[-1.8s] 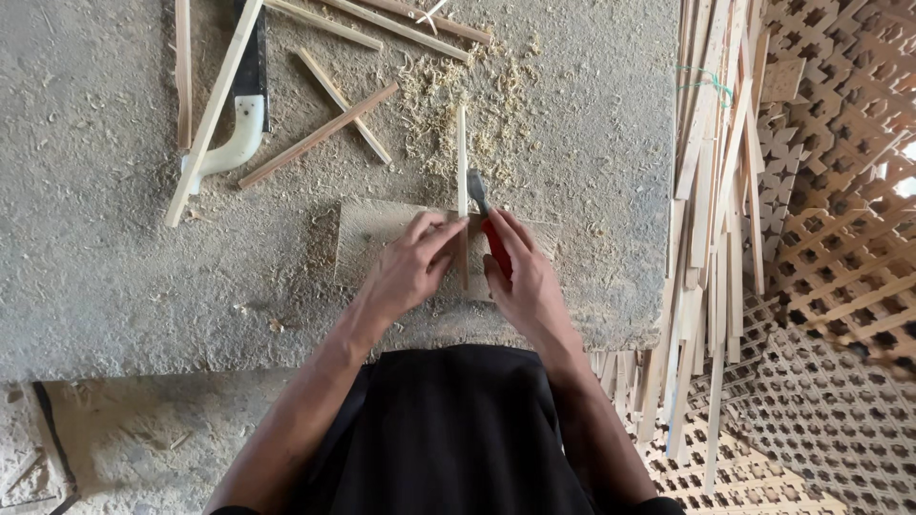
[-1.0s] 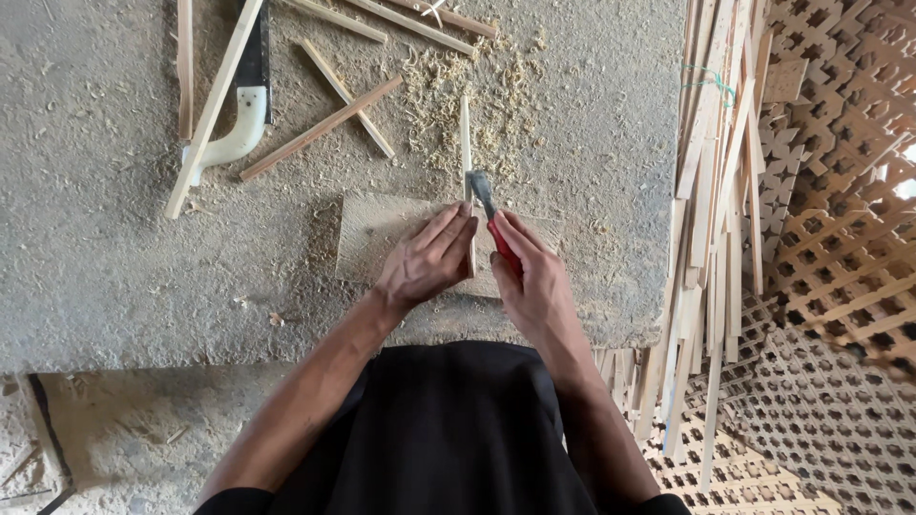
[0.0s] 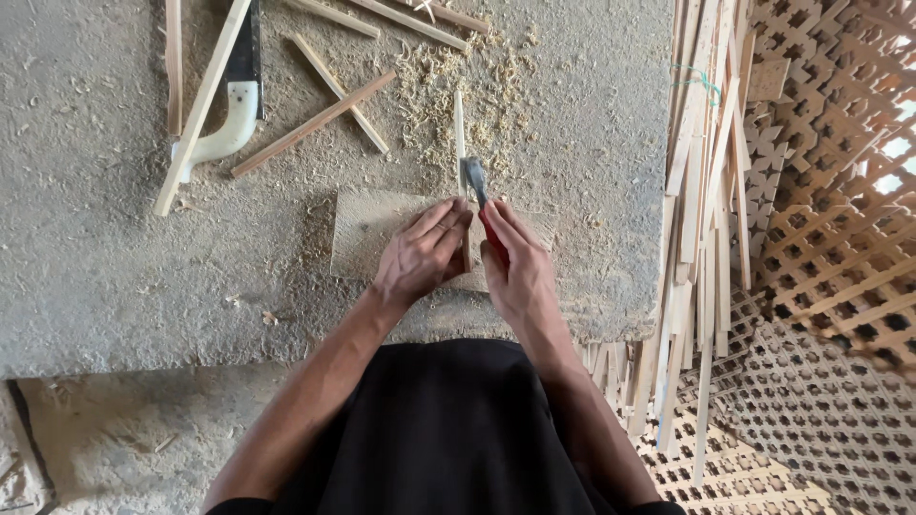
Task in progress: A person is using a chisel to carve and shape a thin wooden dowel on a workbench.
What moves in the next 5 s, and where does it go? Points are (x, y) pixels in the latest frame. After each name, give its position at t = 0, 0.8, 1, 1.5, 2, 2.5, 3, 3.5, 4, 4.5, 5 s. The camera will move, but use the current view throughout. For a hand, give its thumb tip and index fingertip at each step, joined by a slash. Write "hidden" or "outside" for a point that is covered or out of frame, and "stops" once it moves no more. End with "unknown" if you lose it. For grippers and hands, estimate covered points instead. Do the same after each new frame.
red-handled chisel: (485, 212) (475, 193) (479, 185) (481, 193) (472, 154) (477, 166) (476, 171) (473, 150) (474, 157) (476, 164) (468, 137)
right hand: (488, 246)/(487, 206) (477, 223)/(481, 186) (479, 214)/(477, 176) (483, 224)/(483, 186) (471, 185)/(473, 147) (479, 192)/(475, 160) (479, 198)/(473, 167) (476, 176)/(470, 146) (479, 184)/(475, 154) (478, 192)/(476, 160) (469, 160)/(463, 129)

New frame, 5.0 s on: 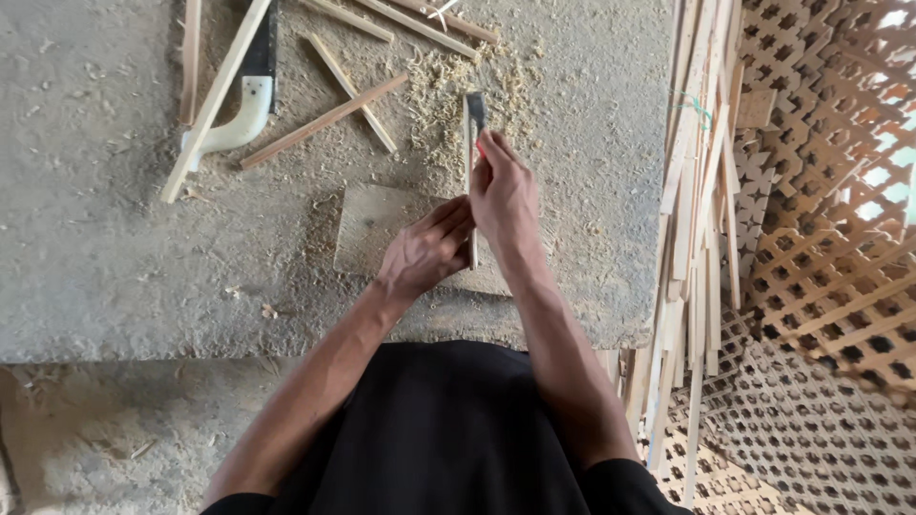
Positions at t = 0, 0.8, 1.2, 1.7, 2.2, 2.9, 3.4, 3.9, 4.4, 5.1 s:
red-handled chisel: (481, 143) (486, 174) (488, 166) (487, 168) (484, 160) (492, 202) (493, 206) (486, 174) (488, 211) (493, 225)
right hand: (482, 166)/(477, 136) (491, 198)/(489, 171) (491, 190)/(489, 162) (490, 195)/(488, 167) (486, 189)/(483, 159) (496, 230)/(493, 198) (498, 230)/(499, 206) (487, 196)/(488, 168) (497, 237)/(493, 210) (497, 247)/(497, 218)

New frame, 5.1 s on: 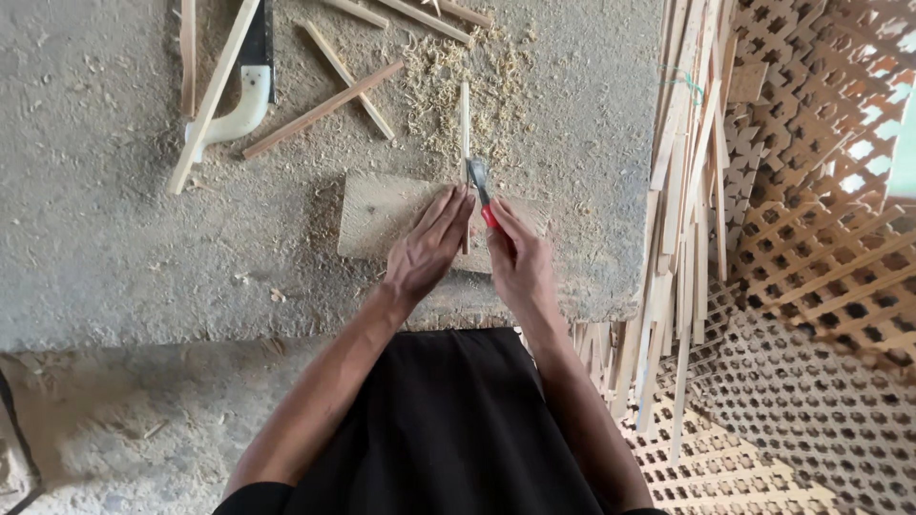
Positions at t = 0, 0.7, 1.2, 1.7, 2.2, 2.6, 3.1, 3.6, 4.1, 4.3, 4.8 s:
red-handled chisel: (487, 207) (481, 204) (474, 200) (476, 194) (471, 181) (470, 147) (482, 188) (479, 176) (473, 176) (471, 170) (470, 165)
right hand: (491, 229)/(490, 201) (483, 228)/(483, 199) (477, 224)/(477, 195) (480, 216)/(480, 187) (474, 204)/(472, 175) (471, 170)/(468, 141) (483, 213)/(479, 185) (482, 201)/(476, 171) (475, 199)/(469, 173) (473, 193)/(469, 166) (473, 187)/(466, 161)

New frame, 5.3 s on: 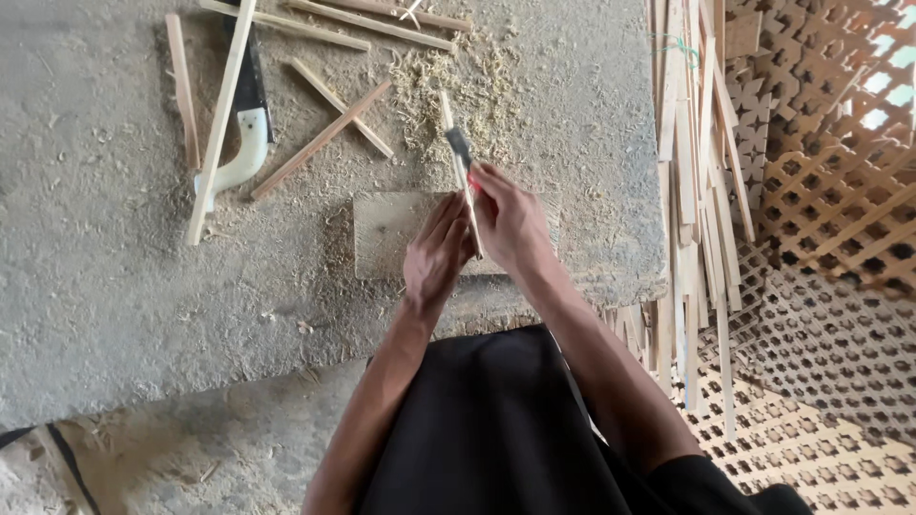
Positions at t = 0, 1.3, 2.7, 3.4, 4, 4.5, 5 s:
red-handled chisel: (471, 173) (469, 168) (472, 165) (468, 153) (467, 140) (468, 157) (468, 153)
right hand: (479, 194)/(467, 170) (475, 193)/(465, 165) (477, 186)/(469, 157) (471, 177)/(463, 150) (473, 164)/(461, 137) (470, 181)/(461, 154) (475, 172)/(463, 149)

